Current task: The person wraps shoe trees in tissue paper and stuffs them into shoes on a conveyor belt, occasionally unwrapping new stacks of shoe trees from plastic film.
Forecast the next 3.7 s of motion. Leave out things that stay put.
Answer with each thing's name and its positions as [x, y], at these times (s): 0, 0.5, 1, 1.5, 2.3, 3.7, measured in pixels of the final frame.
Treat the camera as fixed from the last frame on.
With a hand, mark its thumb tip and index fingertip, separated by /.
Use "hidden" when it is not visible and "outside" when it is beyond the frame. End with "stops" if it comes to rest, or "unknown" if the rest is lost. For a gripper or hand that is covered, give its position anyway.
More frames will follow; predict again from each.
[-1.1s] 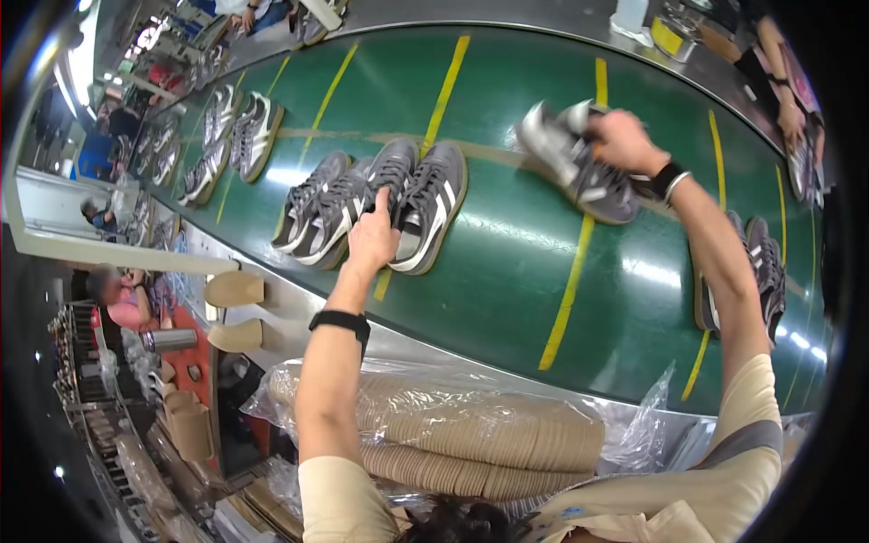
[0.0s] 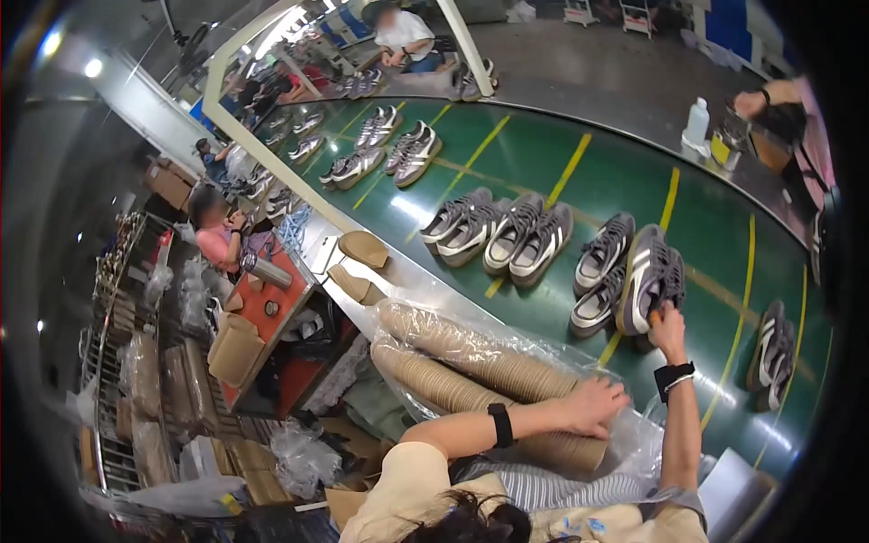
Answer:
grey sneaker with white stripes: [638, 278] [646, 275] [646, 275] [646, 275] [646, 275] [680, 283]
brown cardboard shoe tree: hidden [596, 409] [612, 492] [730, 440] hidden [693, 358]
white tissue paper sheet: [733, 494] [733, 494] [707, 515] [731, 481] [707, 422] [697, 358]
left hand: [595, 437]/[620, 400] [588, 432]/[613, 398] [612, 485]/[629, 480] [700, 473]/[719, 453] [687, 433]/[704, 425] [679, 316]/[697, 299]
right hand: [653, 316]/[659, 308] [592, 427]/[594, 428] [697, 487]/[723, 475] [719, 473]/[743, 454] [718, 430]/[721, 443] [694, 373]/[708, 359]

